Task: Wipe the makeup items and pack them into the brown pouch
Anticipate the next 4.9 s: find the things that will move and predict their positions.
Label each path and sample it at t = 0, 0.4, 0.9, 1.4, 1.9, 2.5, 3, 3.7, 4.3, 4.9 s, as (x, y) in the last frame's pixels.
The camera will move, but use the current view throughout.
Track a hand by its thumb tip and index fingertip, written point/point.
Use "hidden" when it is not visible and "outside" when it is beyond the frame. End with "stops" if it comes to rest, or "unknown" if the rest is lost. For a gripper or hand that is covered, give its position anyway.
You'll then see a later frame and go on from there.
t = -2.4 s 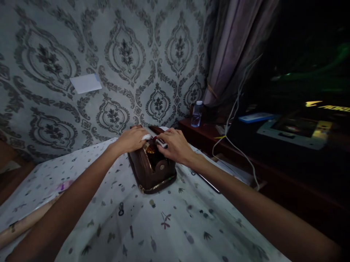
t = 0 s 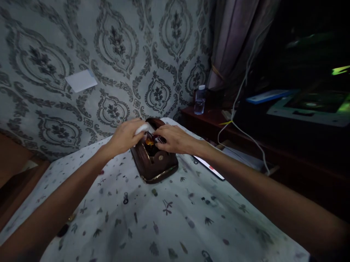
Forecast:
white tissue: (143, 129) (143, 127) (114, 157) (112, 163) (128, 148) (124, 150) (125, 150) (127, 149) (121, 152) (50, 200)
brown pouch: (155, 157) (155, 157) (155, 157) (155, 157) (155, 157) (154, 157) (154, 157) (154, 157) (149, 150) (149, 150)
left hand: (146, 134)/(147, 137) (154, 126)/(149, 135) (125, 152)/(121, 164) (122, 158)/(121, 169) (130, 147)/(137, 140) (129, 149)/(136, 141) (130, 149)/(136, 140) (130, 148)/(138, 139) (125, 152)/(131, 139) (55, 208)/(61, 197)

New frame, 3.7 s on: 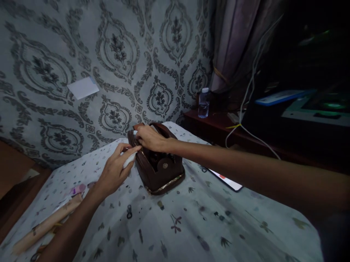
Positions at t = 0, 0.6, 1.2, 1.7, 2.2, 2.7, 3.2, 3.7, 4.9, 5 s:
white tissue: (129, 159) (123, 162) (47, 215) (40, 226) (52, 198) (56, 194) (75, 219) (61, 248) outside (79, 253)
slim white tube: hidden hidden hidden (56, 205) (56, 205) (59, 194) (76, 241) outside (86, 240) (90, 237)
left hand: (133, 157)/(141, 147) (127, 162)/(133, 147) (52, 225)/(59, 211) (42, 233)/(48, 221) (55, 194)/(56, 196) (55, 202)/(58, 197) (80, 220)/(79, 205) (53, 216)/(82, 207) (76, 220)/(90, 229) (84, 202)/(102, 212)
right hand: (141, 139)/(139, 143) (155, 131)/(151, 133) (97, 238)/(95, 245) (68, 255)/(78, 249) (74, 251)/(83, 245) (69, 253)/(80, 245) outside/(78, 248) outside (77, 249)/(86, 234) (98, 237)/(102, 223)

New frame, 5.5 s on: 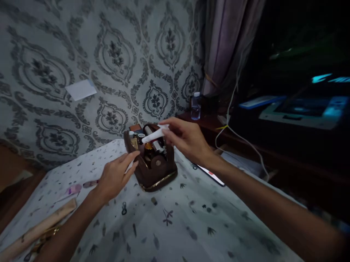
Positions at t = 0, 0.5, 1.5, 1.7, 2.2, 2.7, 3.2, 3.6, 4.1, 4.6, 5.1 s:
white tissue: (130, 167) hidden hidden hidden hidden (117, 181) (110, 219) (60, 182) (78, 190) (107, 203) (98, 238)
slim white tube: (155, 135) (142, 137) (133, 134) (133, 133) hidden hidden hidden hidden hidden hidden hidden
pink-capped tube: (72, 190) (72, 190) (72, 190) (72, 190) (72, 190) (72, 190) (72, 190) (72, 190) (90, 193) (118, 197) (118, 196)
left hand: (137, 162)/(141, 152) (136, 164)/(143, 151) (136, 164)/(142, 151) (136, 164)/(141, 151) (134, 165)/(138, 152) (125, 180)/(122, 163) (101, 225)/(111, 216) (54, 192)/(64, 179) unknown
right hand: (163, 130)/(157, 125) (144, 131)/(141, 129) (139, 148)/(133, 148) (138, 148)/(132, 147) (140, 148)/(136, 150) (135, 139)/(135, 140) (100, 218)/(104, 221) (85, 231)/(96, 228) (97, 225)/(105, 222) (103, 208)/(107, 201) (107, 201)/(113, 196)

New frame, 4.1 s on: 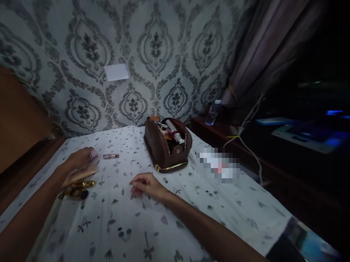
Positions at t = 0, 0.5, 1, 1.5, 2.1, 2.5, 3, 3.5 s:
white tissue: (108, 157) (138, 170) (131, 192) hidden hidden hidden hidden hidden
pink-capped tube: (113, 162) (143, 169) (144, 168) (184, 152) (201, 156) (201, 154) (209, 137) (192, 136)
right hand: (131, 183)/(130, 185) (142, 171)/(138, 169) (147, 166)/(144, 166) (198, 149)/(190, 145) (219, 150)/(210, 150) (221, 150)/(211, 149) (219, 130)/(214, 129) (192, 129)/(194, 129)

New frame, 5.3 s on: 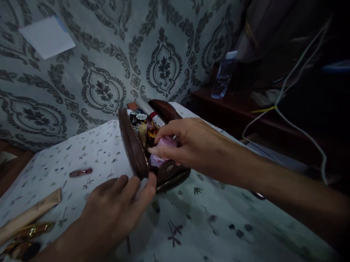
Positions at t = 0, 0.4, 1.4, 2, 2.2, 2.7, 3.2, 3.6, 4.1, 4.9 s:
white tissue: hidden hidden hidden outside (27, 241) outside outside outside outside outside
pink-capped tube: (161, 152) (157, 156) (153, 157) stops
gold cosmetic tube: (34, 230) (34, 230) (34, 230) (34, 230) (38, 236) (51, 256) outside (71, 255) (93, 217) (81, 234)
right hand: (151, 148)/(161, 156) (152, 160)/(155, 159) (144, 160)/(142, 153) (106, 200)/(101, 197) outside outside outside outside outside/(66, 246) outside

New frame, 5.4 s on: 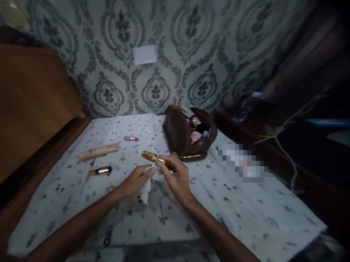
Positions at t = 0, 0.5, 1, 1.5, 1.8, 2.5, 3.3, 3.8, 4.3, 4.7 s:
white tissue: (147, 187) (190, 140) (188, 134) (187, 135) (187, 135) (188, 134) hidden hidden (134, 140) (121, 137)
gold cosmetic tube: (153, 158) (211, 116) (202, 122) (220, 114) (202, 122) (189, 128) hidden hidden hidden hidden
left hand: (156, 166)/(153, 179) (179, 135)/(201, 129) (178, 136)/(202, 132) (178, 137)/(201, 133) (177, 137)/(200, 134) (176, 138)/(204, 133) (173, 140)/(201, 129) (166, 140)/(188, 124) (133, 144)/(139, 133) (124, 132)/(121, 132)
right hand: (160, 162)/(158, 158) (222, 114)/(219, 112) (209, 121)/(206, 118) (228, 112)/(231, 113) (208, 120)/(207, 119) (196, 129)/(194, 128) (193, 134)/(196, 134) (189, 133)/(188, 133) (185, 129)/(186, 129) (186, 131)/(184, 134)

